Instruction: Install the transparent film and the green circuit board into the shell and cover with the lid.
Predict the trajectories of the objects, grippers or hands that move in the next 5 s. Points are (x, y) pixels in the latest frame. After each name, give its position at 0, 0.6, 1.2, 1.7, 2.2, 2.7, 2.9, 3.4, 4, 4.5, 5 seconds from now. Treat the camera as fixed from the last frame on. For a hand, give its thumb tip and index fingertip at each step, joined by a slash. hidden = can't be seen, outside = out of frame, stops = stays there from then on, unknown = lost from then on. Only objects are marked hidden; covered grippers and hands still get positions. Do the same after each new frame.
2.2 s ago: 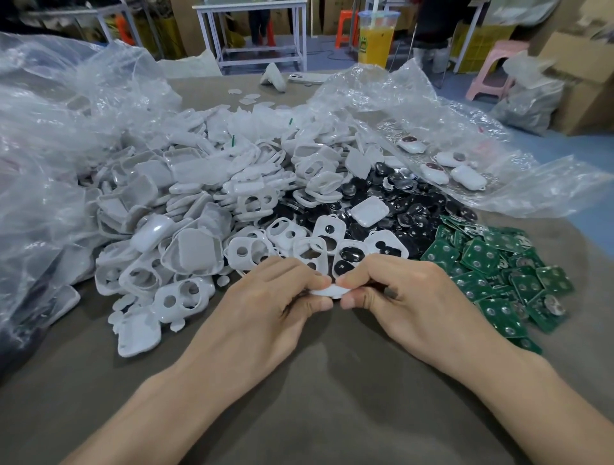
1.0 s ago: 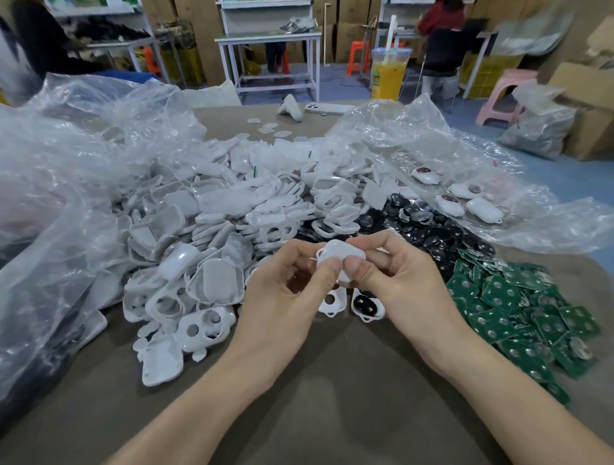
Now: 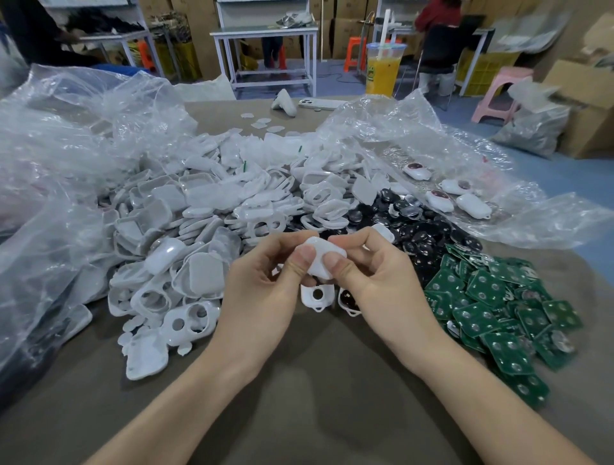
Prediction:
assembled white plastic device: (323, 257) (324, 252) (319, 250) (327, 255) (336, 258) (332, 254) (333, 249) (328, 256) (329, 262) (371, 230) (417, 189)
left hand: (308, 244)/(319, 243) (315, 258)/(314, 248) (309, 257)/(316, 246) (306, 250)/(324, 241) (318, 256)/(336, 235) (315, 248)/(332, 231) (322, 251)/(336, 229) (316, 251)/(315, 240) (328, 252)/(323, 254) (371, 213)/(377, 213) (396, 148)/(391, 142)
right hand: (325, 256)/(327, 248) (322, 262)/(340, 253) (329, 261)/(330, 223) (338, 260)/(328, 235) (341, 245)/(329, 241) (340, 249)/(324, 235) (343, 240)/(329, 235) (325, 267)/(322, 227) (335, 252)/(325, 250) (402, 209)/(391, 187) (445, 209)/(455, 177)

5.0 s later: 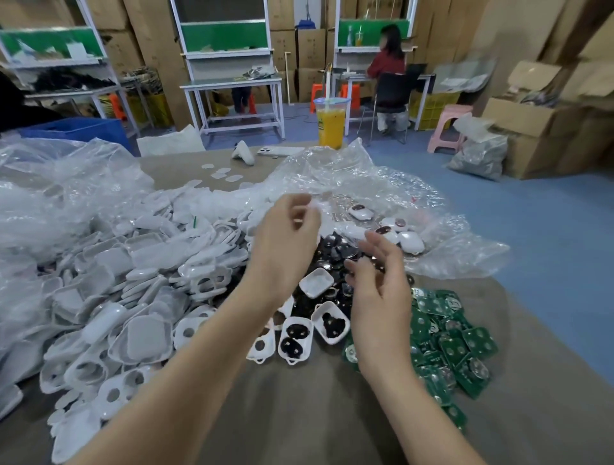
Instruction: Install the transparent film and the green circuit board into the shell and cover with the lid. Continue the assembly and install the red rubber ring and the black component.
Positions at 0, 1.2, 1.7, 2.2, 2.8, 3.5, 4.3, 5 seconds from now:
white shell with two holes: (261, 344) (255, 395) (261, 403) stops
white shell with black insert: (330, 322) hidden (325, 320) (333, 314) (339, 281) (352, 277) stops
left hand: (317, 205)/(316, 198) (259, 429)/(266, 405) (278, 346)/(292, 326) (302, 283)/(306, 271) (276, 201)/(262, 176) (238, 225)/(228, 224) (230, 238)/(235, 212) (110, 234)/(123, 233)
right hand: (363, 256)/(365, 229) (301, 323)/(295, 307) (324, 351)/(319, 327) (337, 344)/(329, 315) (346, 255)/(338, 252) (291, 242)/(293, 227) (304, 258)/(297, 257) (236, 322)/(243, 317)

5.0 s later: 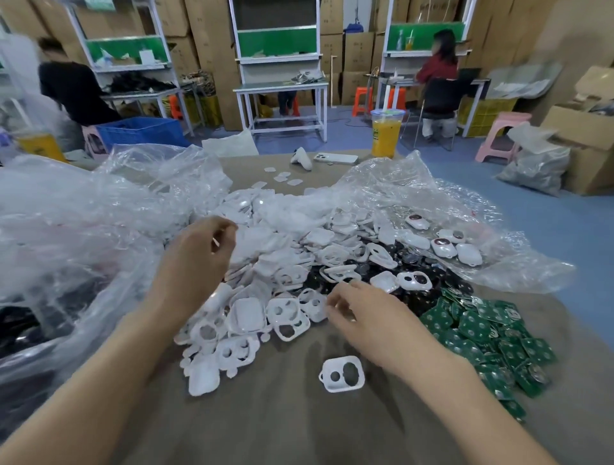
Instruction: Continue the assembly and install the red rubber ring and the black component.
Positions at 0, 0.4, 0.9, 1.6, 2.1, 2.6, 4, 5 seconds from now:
white shell with two holes: (342, 374) (331, 355) (286, 304) (309, 295) (333, 283) (334, 282) (349, 291) (333, 286)
red rubber ring: hidden hidden hidden hidden (308, 283) (305, 278) (321, 279) (323, 282)
bunch of red rubber rings: hidden hidden (136, 247) (224, 263) (305, 319) (309, 323) stops
left hand: (229, 227)/(234, 227) (99, 239)/(101, 239) (112, 234)/(122, 233) (215, 252)/(234, 225) (298, 279)/(309, 264) (295, 273)/(305, 271) (318, 286)/(316, 283) (316, 282)/(318, 288)
right hand: (322, 306)/(324, 303) (321, 363)/(326, 360) (279, 299)/(266, 293) (307, 294)/(292, 281) (336, 275)/(328, 264) (327, 288)/(326, 278) (321, 279)/(317, 272) (334, 277)/(325, 256)

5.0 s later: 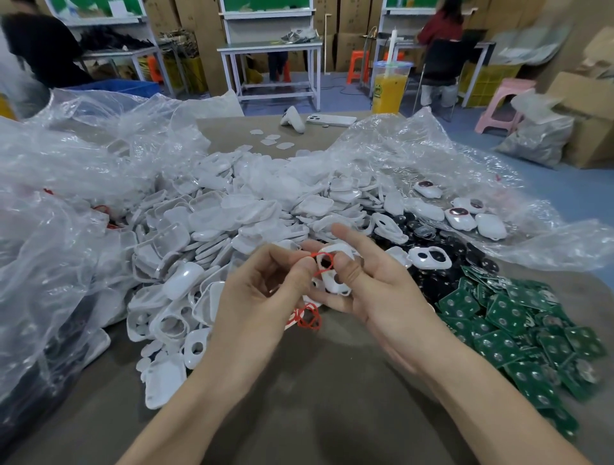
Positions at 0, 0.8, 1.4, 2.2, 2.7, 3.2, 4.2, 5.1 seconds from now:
white shell with two holes: (337, 268) (322, 264) (319, 266) (325, 266) (320, 274) (314, 275) (323, 268) (432, 243)
left hand: (314, 262)/(316, 269) (306, 257)/(304, 266) (306, 257)/(304, 268) (312, 260)/(311, 243) (314, 267)/(318, 261) (300, 266)/(308, 267) (313, 264)/(313, 259) (379, 313)/(366, 306)
right hand: (338, 256)/(325, 228) (326, 256)/(305, 233) (324, 261)/(305, 234) (331, 259)/(305, 245) (329, 262)/(302, 252) (321, 266)/(296, 255) (325, 253)/(302, 251) (422, 224)/(410, 215)

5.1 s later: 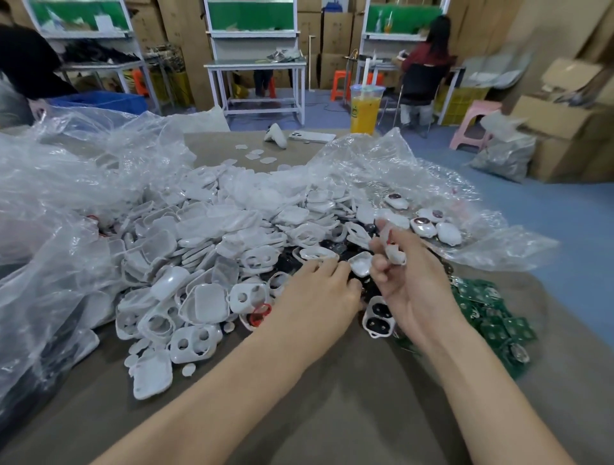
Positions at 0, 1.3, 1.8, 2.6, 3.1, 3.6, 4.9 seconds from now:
white shell with two holes: (391, 245) (343, 253) (342, 251) (326, 261) (318, 264) (348, 257) (278, 244)
black oval component: hidden (319, 253) (330, 261) (322, 249) (318, 256) (345, 248) (283, 234)
left hand: (349, 309)/(337, 303) (323, 257)/(319, 247) (317, 259)/(318, 269) (328, 253)/(314, 253) (317, 257)/(317, 239) (329, 260)/(333, 240) (188, 368)/(195, 366)
right hand: (383, 230)/(373, 222) (347, 252)/(348, 241) (345, 250)/(347, 239) (330, 263)/(334, 256) (328, 264)/(326, 253) (354, 243)/(356, 240) (283, 232)/(291, 231)

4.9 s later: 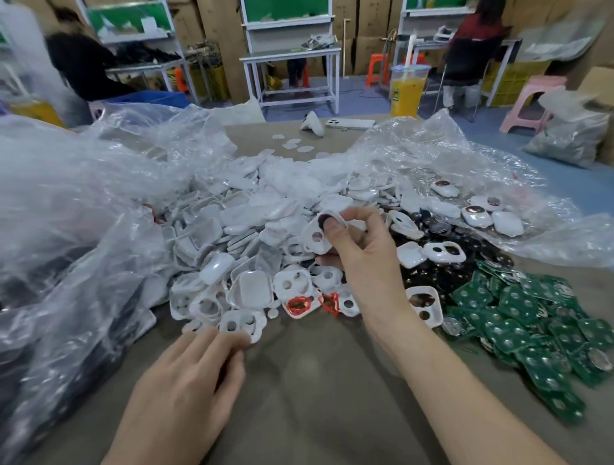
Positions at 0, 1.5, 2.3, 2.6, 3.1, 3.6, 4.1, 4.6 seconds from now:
white shell with two holes: (322, 233) (375, 240) (373, 245) (364, 252) (350, 258) (354, 261) (353, 263) (351, 345)
black oval component: (327, 222) (383, 240) (382, 248) (371, 254) (358, 261) (362, 263) (361, 264) (359, 342)
left hand: (236, 352)/(241, 350) (350, 259)/(350, 260) (344, 252)/(348, 241) (347, 251)/(349, 247) (338, 247)/(339, 231) (344, 253)/(354, 239) (344, 257)/(349, 251) (338, 334)/(349, 326)
right hand: (327, 220)/(336, 219) (385, 237)/(375, 221) (380, 243)/(378, 233) (367, 250)/(367, 240) (353, 257)/(354, 248) (360, 260)/(358, 250) (352, 265)/(356, 253) (344, 341)/(346, 328)

